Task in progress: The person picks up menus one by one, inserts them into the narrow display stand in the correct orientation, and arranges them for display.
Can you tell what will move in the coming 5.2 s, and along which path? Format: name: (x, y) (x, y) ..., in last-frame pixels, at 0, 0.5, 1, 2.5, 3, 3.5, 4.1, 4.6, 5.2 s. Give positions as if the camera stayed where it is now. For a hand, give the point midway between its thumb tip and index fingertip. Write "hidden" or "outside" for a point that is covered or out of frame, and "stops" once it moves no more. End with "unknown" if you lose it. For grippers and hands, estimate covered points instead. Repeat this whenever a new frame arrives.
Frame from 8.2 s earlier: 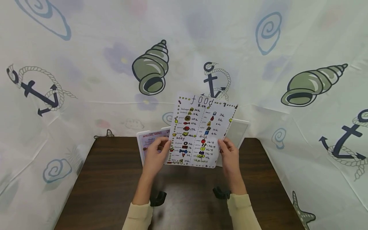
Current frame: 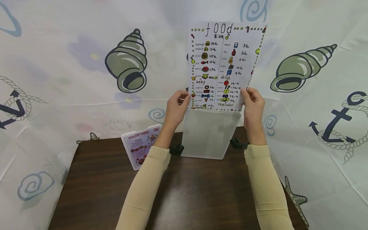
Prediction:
white hand-drawn food menu sheet: (219, 72) (220, 71) (220, 71) (220, 72) (220, 72) (221, 73) (221, 76) (221, 77) (221, 82)

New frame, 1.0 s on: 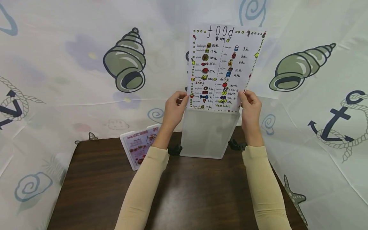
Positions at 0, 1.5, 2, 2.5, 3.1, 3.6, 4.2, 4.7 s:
white hand-drawn food menu sheet: (219, 73) (219, 73) (219, 74) (220, 74) (219, 78) (219, 79) (220, 84) (219, 87)
right hand: (234, 91) (235, 92) (236, 89) (238, 89) (239, 90) (240, 87) (241, 88) (244, 86)

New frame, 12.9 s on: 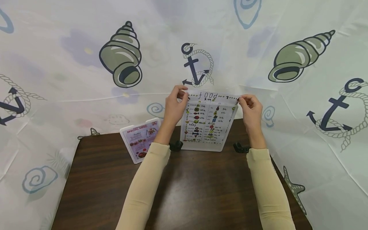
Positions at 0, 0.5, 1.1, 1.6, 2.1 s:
white hand-drawn food menu sheet: (206, 119) (206, 123) (205, 125) stops
left hand: (183, 91) (182, 94) (180, 98) stops
right hand: (235, 98) (234, 101) (231, 102) stops

